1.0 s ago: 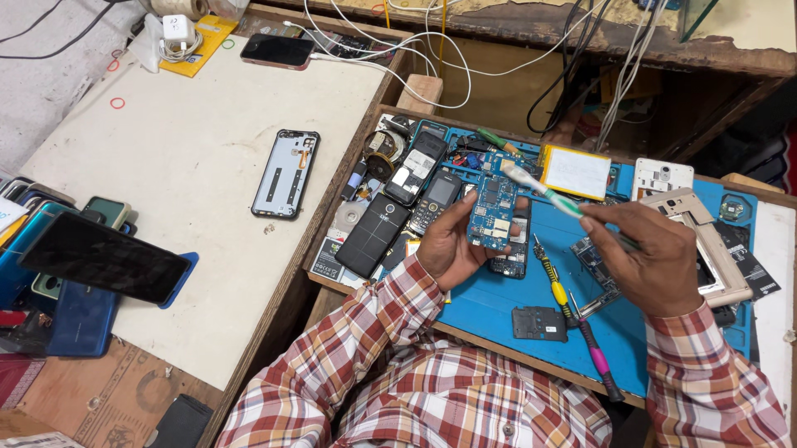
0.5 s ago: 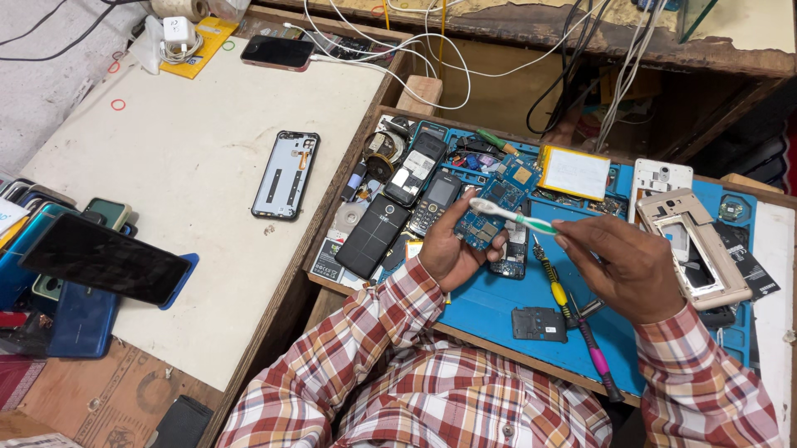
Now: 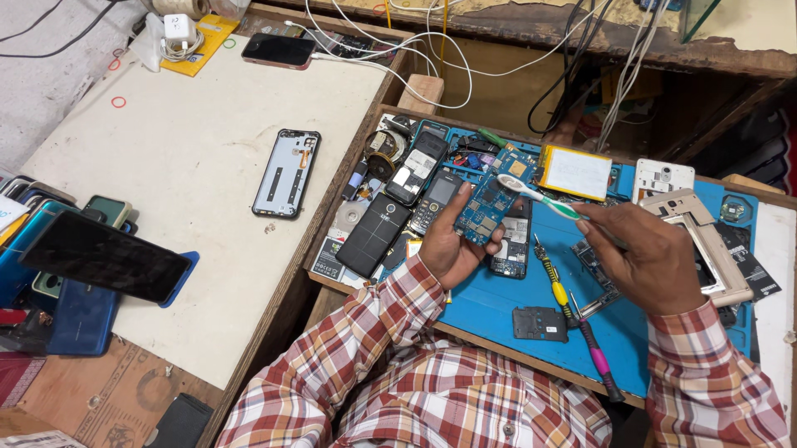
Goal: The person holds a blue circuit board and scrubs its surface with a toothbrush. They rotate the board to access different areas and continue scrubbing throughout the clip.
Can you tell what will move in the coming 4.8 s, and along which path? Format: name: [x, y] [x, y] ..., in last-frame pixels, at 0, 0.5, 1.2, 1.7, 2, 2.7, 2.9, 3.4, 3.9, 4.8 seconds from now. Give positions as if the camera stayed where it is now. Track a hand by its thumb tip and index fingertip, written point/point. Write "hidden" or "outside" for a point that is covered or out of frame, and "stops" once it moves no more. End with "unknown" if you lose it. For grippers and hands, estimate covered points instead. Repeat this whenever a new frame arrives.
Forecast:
blue circuit board: [496, 197] [492, 201] [501, 205] [488, 189] [488, 188] [485, 184] [487, 186] [506, 199] stops
green and white toothbrush: [558, 207] [547, 214] [517, 236] [524, 242] [545, 237] [577, 197] [587, 186] [585, 186] [594, 179] [598, 179]
left hand: [462, 182]/[502, 190] [461, 186]/[496, 191] [471, 191]/[508, 199] [459, 184]/[494, 185] [462, 188]/[495, 187] [460, 182]/[492, 182] [460, 182]/[496, 179] [478, 194]/[512, 197] stops
right hand: [581, 228]/[581, 209] [577, 237]/[567, 213] [551, 254]/[539, 234] [554, 263]/[542, 243] [574, 253]/[563, 236] [604, 211]/[599, 192] [613, 204]/[612, 184] [606, 204]/[600, 188] [617, 196]/[617, 181] [616, 198]/[616, 179]

